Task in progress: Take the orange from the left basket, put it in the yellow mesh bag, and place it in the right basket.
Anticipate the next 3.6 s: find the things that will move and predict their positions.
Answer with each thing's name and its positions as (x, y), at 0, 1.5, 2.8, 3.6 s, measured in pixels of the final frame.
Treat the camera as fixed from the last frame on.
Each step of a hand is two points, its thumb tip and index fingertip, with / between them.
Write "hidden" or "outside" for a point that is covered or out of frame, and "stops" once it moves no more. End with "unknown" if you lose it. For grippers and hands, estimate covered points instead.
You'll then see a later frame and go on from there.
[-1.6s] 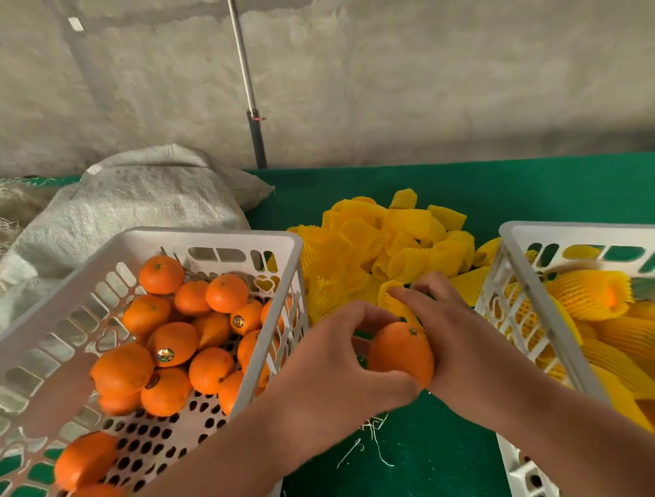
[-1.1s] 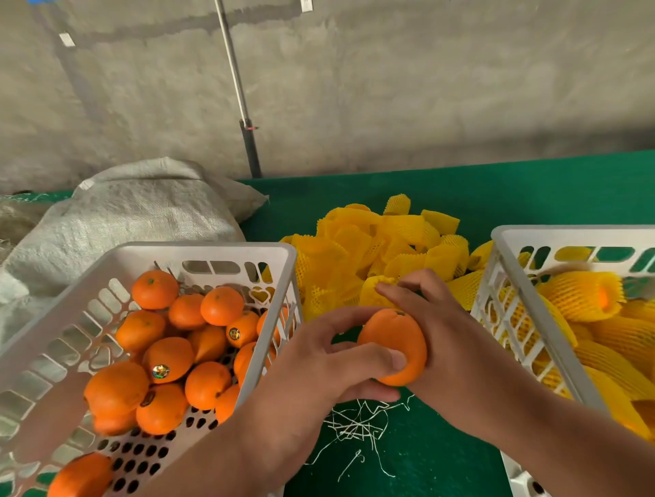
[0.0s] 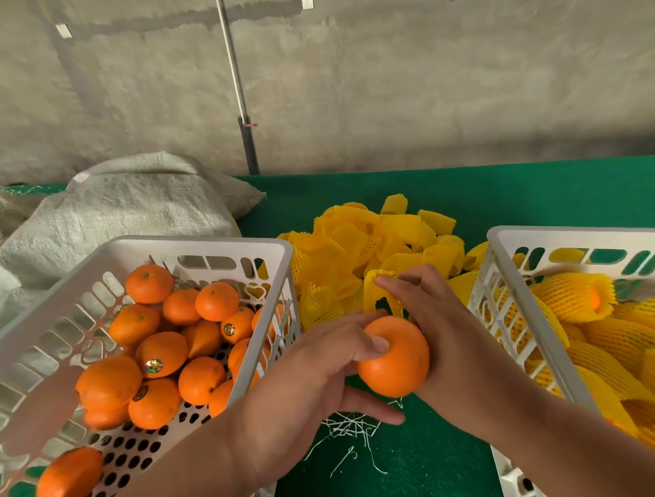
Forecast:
orange: (393, 356) (349, 322) (372, 320) (376, 330)
yellow foam mesh sleeve: (382, 292) (368, 317) (384, 317) (376, 330)
left hand: (382, 342)/(404, 320) (382, 331)/(338, 308) (368, 356)/(359, 298) (366, 285)/(360, 283)
right hand: (380, 371)/(372, 281) (377, 356)/(358, 286) (362, 344)/(393, 248) (357, 372)/(383, 250)

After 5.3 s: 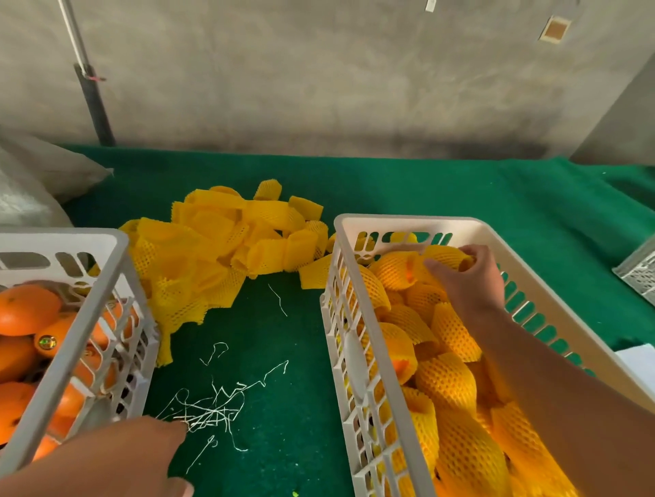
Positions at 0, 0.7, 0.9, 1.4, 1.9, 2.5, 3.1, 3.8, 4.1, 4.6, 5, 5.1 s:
yellow foam mesh sleeve: (446, 260) (429, 268) stops
orange with sticker: outside outside outside outside outside outside (131, 274) (205, 389) hidden hidden hidden hidden
yellow foam mesh sleeve: hidden hidden hidden hidden hidden hidden hidden (170, 303) (170, 303) (166, 309) (230, 325) (246, 339)
right hand: (427, 257)/(458, 250) (218, 323)/(230, 288) (221, 385)/(221, 352) (221, 386)/(218, 362) (232, 386)/(235, 371) (223, 386)/(223, 367) (224, 381)/(223, 356) (237, 371)/(239, 350) (208, 367)/(205, 338) (178, 315)/(158, 305) (228, 375)/(241, 372) (235, 394)/(247, 375)

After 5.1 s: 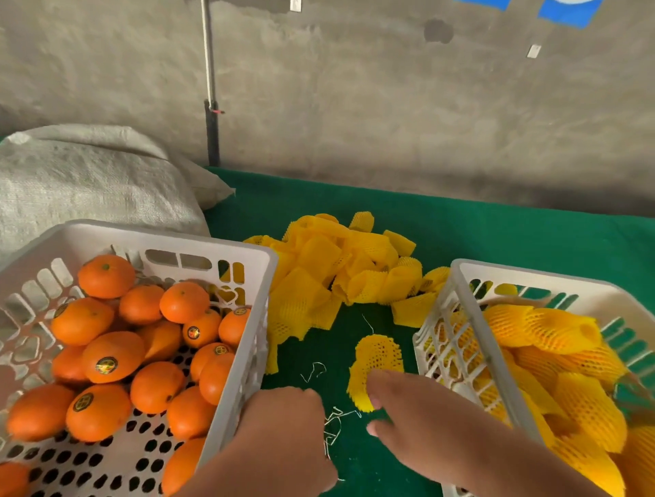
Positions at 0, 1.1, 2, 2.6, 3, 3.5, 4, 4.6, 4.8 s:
orange with sticker: hidden (349, 386) (353, 348) (336, 348) (345, 340) (355, 331) (377, 340) (567, 295) (552, 353)
yellow foam mesh sleeve: (374, 369) (366, 359) (349, 324) (353, 340) (359, 320) (369, 327) (381, 336) (556, 290) (542, 355)
left hand: (325, 461)/(310, 422) (371, 360)/(335, 359) (368, 346)/(327, 302) (353, 353)/(320, 318) (367, 353)/(335, 316) (380, 368)/(353, 291) (371, 382)/(360, 312) (367, 398)/(357, 390) (346, 421)/(325, 417)
right hand: (361, 422)/(373, 406) (360, 416)/(362, 408) (351, 412)/(340, 393) (337, 413)/(345, 405) (371, 363)/(372, 364) (385, 332)/(381, 294) (358, 357)/(373, 307) (541, 288)/(572, 266) (527, 351)/(560, 325)

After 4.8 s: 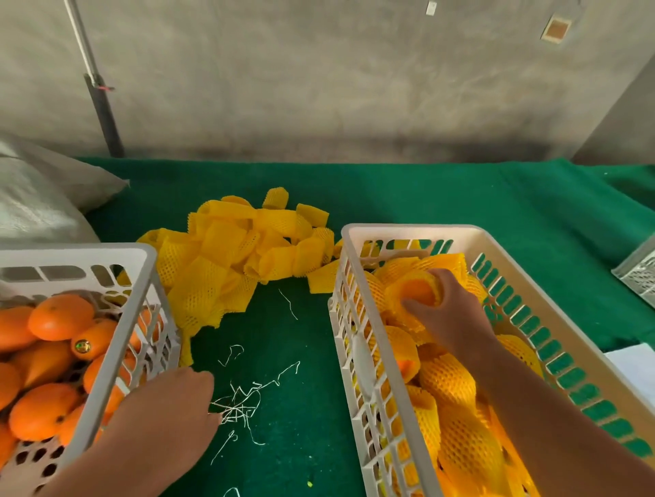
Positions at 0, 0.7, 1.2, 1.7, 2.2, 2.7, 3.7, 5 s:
orange with sticker: (418, 294) (409, 295) (403, 296) stops
orange with sticker: hidden (92, 376) (92, 376) (103, 371) (113, 367) (95, 343) (272, 390) (201, 340)
yellow foam mesh sleeve: (199, 290) (199, 290) (199, 290) (215, 291) (228, 302) (232, 271) (287, 327) (260, 361)
left hand: (239, 395)/(218, 397) (234, 388)/(219, 390) (195, 371)/(196, 365) (126, 282)/(108, 290) (113, 383)/(122, 353) (107, 355)/(104, 319) (301, 418)/(299, 325) (191, 308)/(230, 322)
right hand: (401, 296)/(428, 269) (323, 262)/(338, 225) (187, 300)/(185, 290) (209, 304)/(205, 292) (232, 311)/(229, 292) (246, 276)/(238, 262) (280, 315)/(290, 327) (289, 391)/(260, 391)

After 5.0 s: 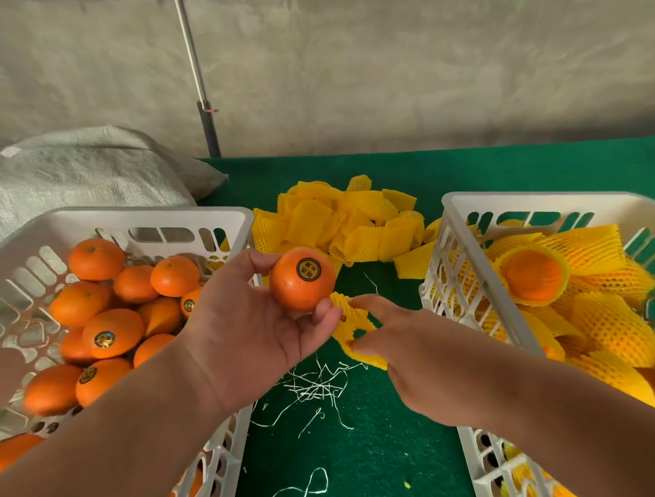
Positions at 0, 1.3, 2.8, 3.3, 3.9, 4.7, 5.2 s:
orange with sticker: (302, 279) (349, 276) (383, 258) (343, 262) (544, 203) hidden hidden
yellow foam mesh sleeve: (355, 328) (364, 282) (374, 271) (337, 270) (528, 206) outside (641, 279)
left hand: (289, 252)/(327, 273) (372, 300)/(359, 271) (328, 267)/(334, 256) (377, 299)/(339, 233) (351, 360)/(337, 326) (337, 377)/(310, 373) (347, 362)/(331, 363)
right hand: (389, 365)/(355, 360) (349, 333)/(335, 257) (349, 317)/(394, 201) (371, 273)/(377, 217) (524, 192)/(534, 191) outside (392, 265)/(394, 243)

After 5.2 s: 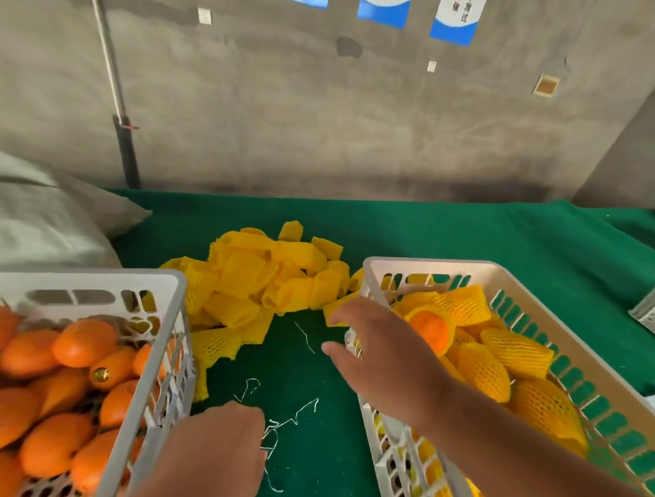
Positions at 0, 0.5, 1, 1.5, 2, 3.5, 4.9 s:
yellow foam mesh sleeve: (294, 294) (294, 294) (285, 324) (267, 384) (272, 393) (268, 379) (270, 379)
orange: (85, 342) (85, 342) (85, 342) (85, 342) (85, 342) (85, 342) (82, 301)

